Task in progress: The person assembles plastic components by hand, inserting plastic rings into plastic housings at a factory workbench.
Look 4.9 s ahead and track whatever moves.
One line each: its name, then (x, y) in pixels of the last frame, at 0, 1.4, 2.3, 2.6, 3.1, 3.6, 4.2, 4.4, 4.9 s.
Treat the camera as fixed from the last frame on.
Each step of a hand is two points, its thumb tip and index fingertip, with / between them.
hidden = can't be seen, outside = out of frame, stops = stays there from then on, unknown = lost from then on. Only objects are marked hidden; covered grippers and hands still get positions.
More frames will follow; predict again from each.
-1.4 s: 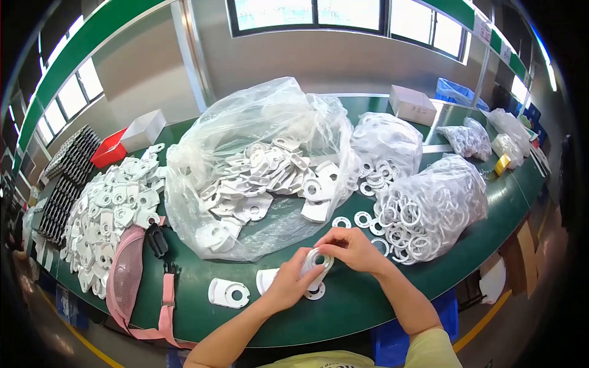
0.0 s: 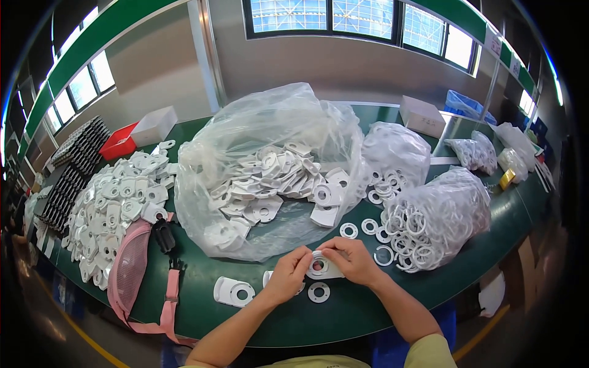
white plastic housing: (324, 267) (317, 254) hidden hidden hidden hidden hidden hidden hidden
thin white split ring: (318, 265) (317, 245) hidden hidden hidden hidden hidden hidden hidden
white plastic housing: (324, 214) (324, 214) (324, 214) (323, 213) (309, 258) (305, 257) (317, 261) stops
flat white plastic ring: (318, 293) (318, 293) (317, 292) (322, 284) (323, 249) (302, 247) (316, 251) stops
thin white split ring: (384, 255) (384, 255) (384, 255) (384, 255) (384, 255) (382, 255) (329, 247) (319, 252) (319, 254)
left hand: (311, 256)/(316, 263) (313, 265)/(307, 234) (321, 217)/(310, 204) (325, 217)/(314, 206) (305, 243)/(314, 243) (303, 251)/(310, 246) (317, 270)/(318, 249) (320, 273)/(321, 250) (321, 265)/(323, 251)
right hand: (326, 253)/(322, 250) (328, 247)/(327, 245) (320, 304)/(311, 286) (326, 297)/(316, 281) (329, 246)/(321, 238) (368, 243)/(373, 239) (339, 243)/(337, 244) (331, 247)/(329, 247) (331, 249)/(332, 247)

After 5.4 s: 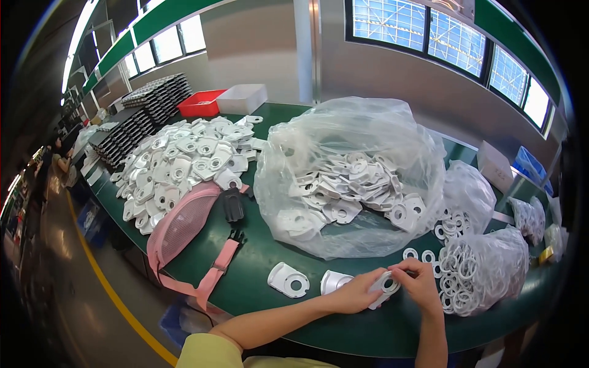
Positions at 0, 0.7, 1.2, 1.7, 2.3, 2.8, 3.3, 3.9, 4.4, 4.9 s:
white plastic housing: (383, 289) (388, 272) (388, 288) (387, 264) (382, 268) (381, 276) (380, 271) (380, 269) (380, 271) (382, 273)
flat white plastic ring: (388, 282) (389, 260) (383, 285) (390, 255) (387, 261) (388, 266) (385, 263) (386, 261) (385, 264) (388, 265)
thin white split ring: (389, 282) (388, 261) (383, 285) (391, 255) (390, 261) (390, 266) (388, 263) (388, 261) (387, 264) (390, 265)
left hand: (384, 292)/(393, 279) (383, 267)/(383, 265) (387, 274)/(383, 281) (385, 276)/(379, 262) (375, 281)/(376, 257) (375, 286)/(377, 259) (375, 283)/(379, 256) (376, 281)/(377, 253) (375, 282)/(376, 255) (377, 285)/(378, 258)
right hand: (394, 274)/(392, 271) (402, 259)/(395, 262) (391, 275)/(386, 272) (401, 259)/(400, 259) (390, 263)/(394, 262) (383, 267)/(398, 274) (390, 261)/(393, 268) (391, 262)/(393, 264) (384, 269)/(394, 270) (388, 265)/(394, 269)

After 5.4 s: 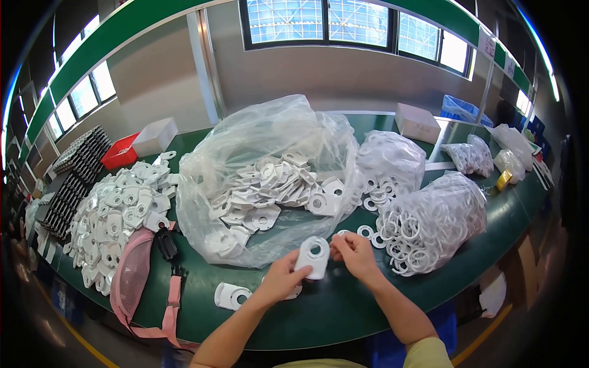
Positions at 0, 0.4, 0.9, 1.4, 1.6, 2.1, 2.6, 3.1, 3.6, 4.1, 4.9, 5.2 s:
white plastic housing: hidden hidden hidden (223, 206) (262, 229) (303, 265) (306, 262) (300, 260) (294, 261) (316, 269) (319, 280) (322, 283)
flat white plastic ring: (344, 236) (344, 236) (346, 238) (338, 234) (330, 235) (301, 255) (307, 253) (301, 251) (294, 252) (319, 259) (325, 271) (326, 274)
thin white split ring: hidden hidden hidden hidden hidden hidden (400, 206) (364, 238) (321, 271) (325, 257) (325, 270) (326, 273)
left hand: (308, 267)/(308, 251) (118, 164)/(124, 171) (256, 205)/(247, 201) (226, 217)/(217, 199) (251, 227)/(252, 221) (302, 259)/(307, 250) (305, 260)/(311, 250) (308, 260)/(306, 250) (311, 273)/(302, 256) (313, 279)/(320, 255) (323, 280)/(328, 266) (321, 278)/(326, 272)
right hand: (334, 241)/(333, 247) (345, 234)/(344, 232) (349, 247)/(353, 238) (337, 246)/(344, 233) (330, 249)/(337, 235) (348, 236)/(353, 226) (399, 209)/(403, 215) (347, 239)/(362, 246) (324, 263)/(325, 258) (334, 248)/(332, 246) (326, 258)/(324, 252) (325, 264)/(326, 263)

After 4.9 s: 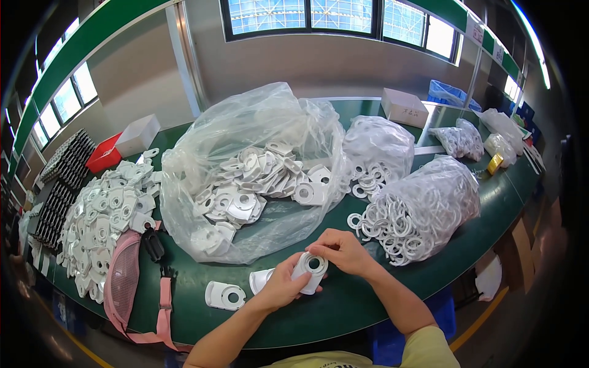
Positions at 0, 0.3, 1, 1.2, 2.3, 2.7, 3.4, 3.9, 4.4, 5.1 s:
white plastic housing: (309, 272) (312, 275) (312, 261) (313, 266) (307, 250) (216, 217) hidden hidden hidden hidden
flat white plastic ring: (314, 263) (316, 266) (307, 258) (308, 265) (304, 241) hidden hidden hidden hidden hidden
thin white split ring: (315, 262) (316, 265) (307, 258) (308, 265) (304, 241) hidden hidden hidden hidden hidden
white plastic housing: (242, 206) (242, 206) (242, 206) (242, 206) (242, 206) (238, 204) (231, 202) (293, 260) (285, 255) (297, 252)
flat white plastic ring: (355, 221) (355, 221) (355, 221) (355, 221) (355, 221) (346, 219) (331, 216) (300, 248) (277, 246) (283, 247)
thin white split ring: hidden hidden hidden hidden hidden hidden hidden hidden (368, 203) (358, 212)
left hand: (313, 273)/(317, 257) (311, 270)/(316, 264) (295, 254)/(304, 256) (300, 258)/(301, 264) (303, 264)/(293, 241) (220, 220)/(212, 209) (251, 225)/(239, 191) (285, 247)/(298, 242) (282, 243)/(293, 241) (300, 252)/(302, 240)
right hand: (315, 249)/(312, 243) (314, 256)/(315, 255) (312, 247)/(307, 247) (311, 254)/(307, 253) (312, 243)/(316, 245) (329, 227)/(336, 221) (327, 231)/(333, 209) (310, 257)/(308, 238) (367, 215)/(371, 202) (362, 208)/(357, 202)

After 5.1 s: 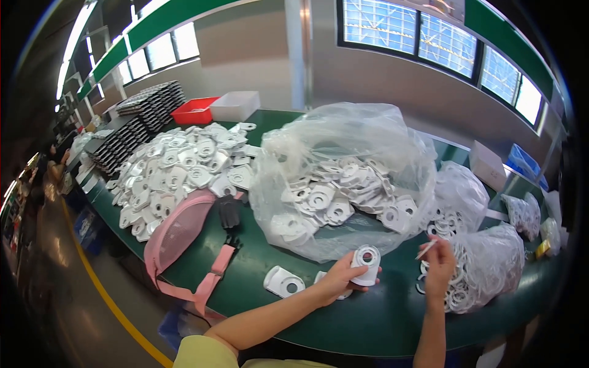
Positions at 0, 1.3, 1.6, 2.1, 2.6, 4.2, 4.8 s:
white plastic housing: (365, 266) (371, 286) (365, 296) (379, 279) (374, 282) hidden hidden
flat white plastic ring: (367, 257) (378, 280) (372, 288) (376, 274) (371, 277) hidden hidden
thin white split ring: (427, 248) (377, 280) (372, 289) (377, 274) (372, 276) hidden hidden
left hand: (367, 267)/(371, 257) (371, 288)/(377, 275) (368, 279)/(364, 283) (377, 271)/(376, 273) (371, 267)/(368, 265) (183, 193)/(182, 175) (172, 157)/(169, 143)
right hand: (432, 246)/(429, 239) (381, 270)/(378, 266) (375, 275)/(375, 275) (390, 260)/(386, 263) (381, 267)/(379, 270) (400, 261)/(398, 257) (406, 265)/(406, 261)

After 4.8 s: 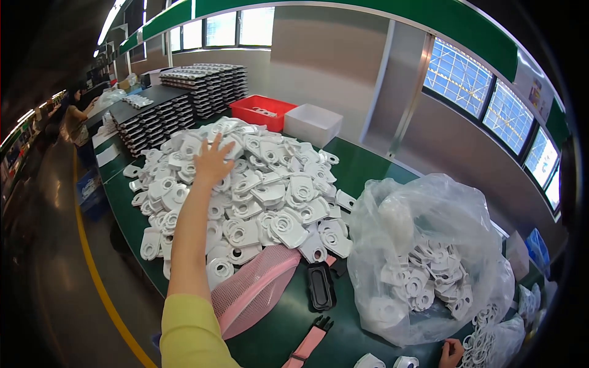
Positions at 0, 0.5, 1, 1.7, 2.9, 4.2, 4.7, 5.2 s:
pile of white assembled housings: (235, 191) (236, 188) (231, 180) (228, 183) stops
left hand: (232, 164)/(232, 145) (300, 181)/(295, 158) (313, 224)/(323, 207) (265, 148)/(261, 138) (207, 296)/(186, 254) (270, 258)/(278, 223) (126, 280)/(112, 288) outside

